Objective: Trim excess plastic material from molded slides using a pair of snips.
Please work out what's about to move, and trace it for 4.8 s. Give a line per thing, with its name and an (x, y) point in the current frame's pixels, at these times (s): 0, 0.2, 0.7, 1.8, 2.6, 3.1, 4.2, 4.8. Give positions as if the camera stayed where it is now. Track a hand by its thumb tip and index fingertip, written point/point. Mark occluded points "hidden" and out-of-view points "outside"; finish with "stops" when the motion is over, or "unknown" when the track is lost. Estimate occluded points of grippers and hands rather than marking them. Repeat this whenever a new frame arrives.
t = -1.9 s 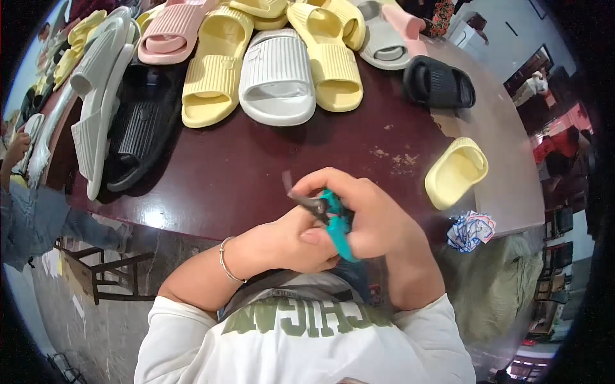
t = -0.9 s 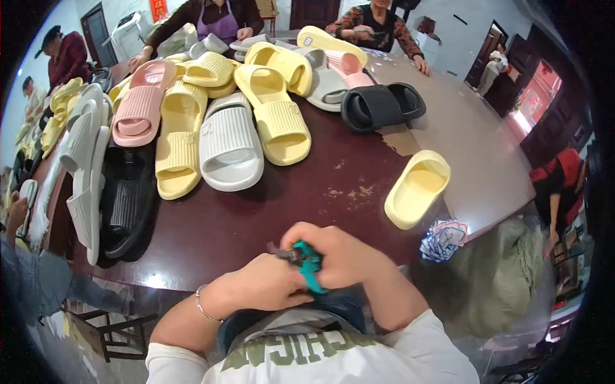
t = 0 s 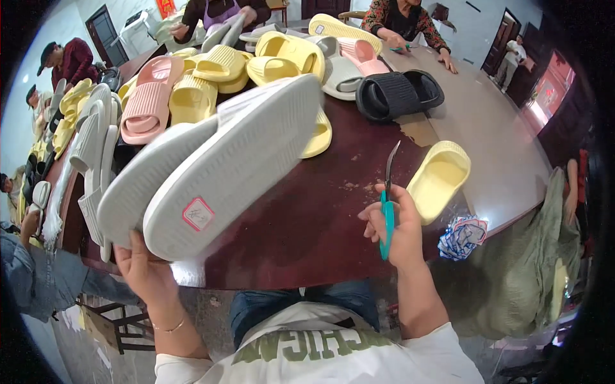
teal-handled snips: (387, 202) (372, 206) (312, 226) (453, 214) (356, 272) (360, 183) (315, 202) (486, 235)
light grey slide: (163, 178) (201, 199) (225, 219) (210, 211) (234, 213) (238, 227) (227, 232) (238, 231)
light grey slide: (235, 165) (275, 189) (295, 189) (281, 184) (287, 183) (343, 124) stops
red-bordered size sticker: (198, 214) (250, 212) (284, 215) hidden hidden hidden hidden hidden
left hand: (134, 229)/(131, 214) (181, 241)/(182, 225) (239, 251)/(223, 227) (213, 248)/(203, 232) (245, 260)/(220, 239) (197, 272)/(185, 248) (180, 268)/(169, 246) (162, 271)/(156, 257)
right hand: (365, 216)/(376, 188) (347, 221)/(364, 188) (304, 236)/(315, 201) (443, 217)/(464, 196) (330, 281)/(361, 242) (343, 191)/(362, 170) (319, 199)/(310, 183) (483, 245)/(499, 223)

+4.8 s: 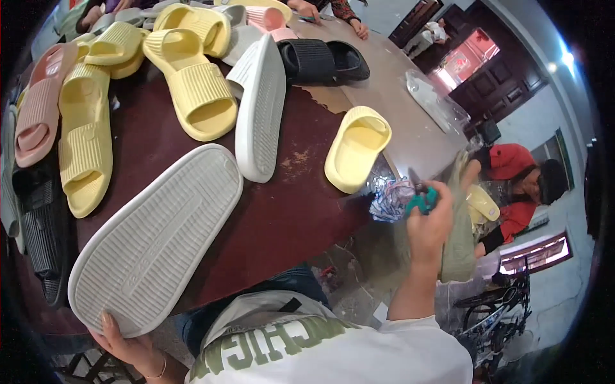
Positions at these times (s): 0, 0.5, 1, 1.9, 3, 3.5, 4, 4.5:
teal-handled snips: (420, 196) (397, 199) (266, 165) (327, 228) (326, 153) (320, 163) (354, 161) (327, 182)
light grey slide: (157, 242) (158, 239) (156, 229) (252, 190) (204, 245) (218, 239) (70, 211) hidden
light grey slide: (258, 108) (258, 108) (260, 103) (277, 101) (268, 172) (266, 171) (143, 138) hidden
left hand: (100, 315)/(87, 299) (103, 317)/(87, 298) (134, 325)/(110, 303) (244, 274)/(250, 255) (172, 319)/(174, 311) (205, 296)/(203, 279) (78, 306)/(63, 291) unknown
right hand: (418, 205)/(433, 184) (396, 210)/(401, 185) (259, 179)/(279, 147) (296, 222)/(324, 202) (318, 151)/(326, 128) (307, 169)/(313, 143) (337, 152)/(342, 135) (305, 184)/(313, 159)

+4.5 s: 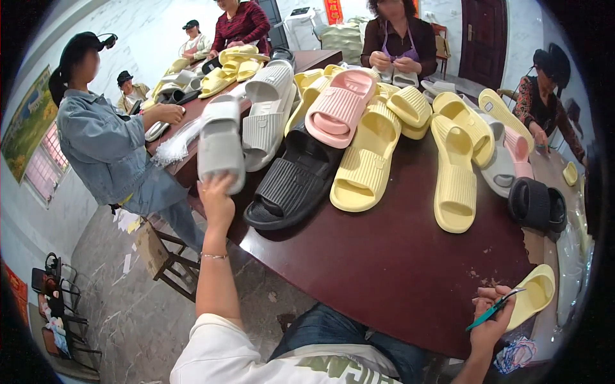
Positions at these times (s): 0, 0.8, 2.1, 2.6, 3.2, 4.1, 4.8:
teal-handled snips: (494, 308) (402, 319) (403, 323) (405, 329) (475, 308) (480, 308) (481, 284)
pale yellow slide: (455, 182) (455, 182) (455, 182) (455, 182) (455, 182) (431, 247) (419, 270)
pale yellow slide: (451, 135) (451, 135) (451, 135) (451, 135) (451, 135) (469, 205) (463, 213)
left hand: (221, 192)/(224, 176) (390, 376)/(394, 370) (387, 381)/(400, 369) (385, 381)/(399, 370) (423, 297)/(441, 277) (380, 298)/(389, 281) (341, 283)/(343, 271)
right hand: (482, 300)/(498, 286) (395, 323)/(412, 291) (379, 337)/(394, 308) (384, 338)/(398, 318) (460, 313)/(484, 290) (463, 312)/(491, 288) (465, 281)/(492, 269)

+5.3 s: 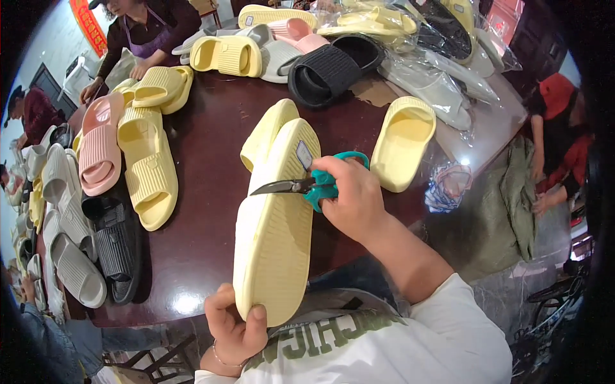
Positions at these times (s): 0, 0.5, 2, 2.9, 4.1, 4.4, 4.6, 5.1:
teal-handled snips: (312, 185) (390, 155) (445, 158) (356, 197) (370, 208) (377, 180) (372, 182) (345, 182)
pale yellow slide: (277, 226) (275, 231) (260, 231) (276, 237) (210, 209) stops
pale yellow slide: (268, 134) (292, 142) (278, 141) (315, 161) (306, 169) (278, 224) (286, 231) (297, 230)
blue-bordered size sticker: (304, 155) (318, 175) (413, 149) hidden hidden hidden hidden hidden
blue-bordered size sticker: hidden hidden hidden hidden (342, 101) (304, 161) (323, 175) (332, 168)
left hand: (262, 309)/(238, 294) (229, 298)/(209, 295) (216, 300)/(201, 297) (249, 299)/(239, 294) (264, 300)/(221, 241) (244, 283)/(210, 253) (253, 301)/(227, 274) (277, 308)/(278, 289)
right hand: (318, 183)/(321, 160) (377, 154)/(397, 131) (421, 155)/(445, 135) (344, 205)/(350, 169) (361, 170)/(347, 164) (350, 184)/(355, 170) (343, 189)/(364, 160) (333, 184)/(350, 160)

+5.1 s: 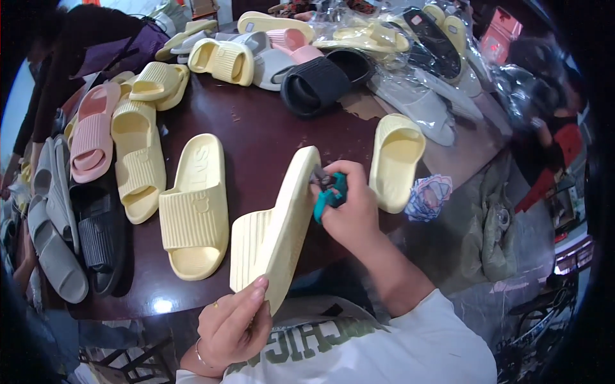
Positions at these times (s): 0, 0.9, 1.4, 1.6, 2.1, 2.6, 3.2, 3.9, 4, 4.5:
teal-handled snips: (327, 189) (319, 178) (395, 175) (425, 187) (338, 204) (336, 196) (321, 188) (361, 180) (380, 184) (427, 196)
pale yellow slide: (279, 230) (281, 235) (279, 233) (277, 233) (280, 233) (281, 233) (277, 234) (271, 233) (277, 234) (255, 204)
blue-bordered size sticker: (315, 175) (320, 182) (323, 186) (320, 188) (321, 190) (321, 186) (324, 189) (328, 194) (344, 198) hidden
left hand: (256, 306)/(258, 285) (258, 306)/(260, 289) (239, 293)/(236, 272) (234, 300)/(230, 276) (241, 305)/(240, 281) (248, 307)/(252, 287) (248, 307)/(251, 286) (216, 285)/(207, 261) (217, 281)/(209, 259) (235, 289)/(236, 274)
right hand: (315, 191)/(333, 168) (314, 193)/(330, 163) (368, 186)/(388, 161) (397, 192)/(416, 170) (328, 208)/(340, 185) (321, 201)/(338, 174) (319, 198)/(327, 170) (337, 195)/(354, 170) (353, 201)/(366, 172) (436, 207)/(442, 183)

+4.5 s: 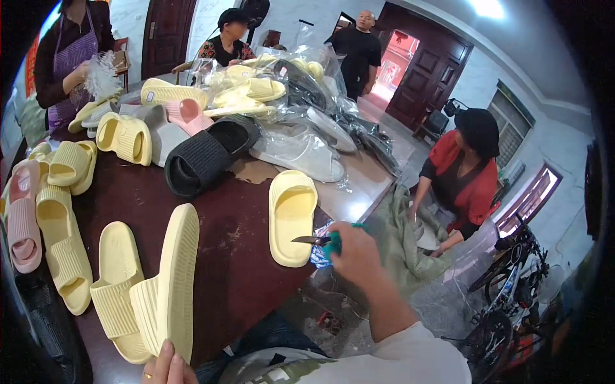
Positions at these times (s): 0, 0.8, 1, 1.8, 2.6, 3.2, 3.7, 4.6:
teal-handled snips: (327, 241) (237, 272) (231, 271) (245, 266) (247, 268) (244, 269) (243, 268) (251, 299)
left hand: (178, 363)/(173, 351) (174, 364)/(147, 346) unknown
right hand: (338, 247)/(338, 226) (228, 292)/(228, 263) (220, 290)/(216, 266) (233, 280)/(227, 262) (232, 284)/(229, 263) (230, 284)/(226, 264) (231, 285)/(226, 264) (235, 326)/(234, 287)

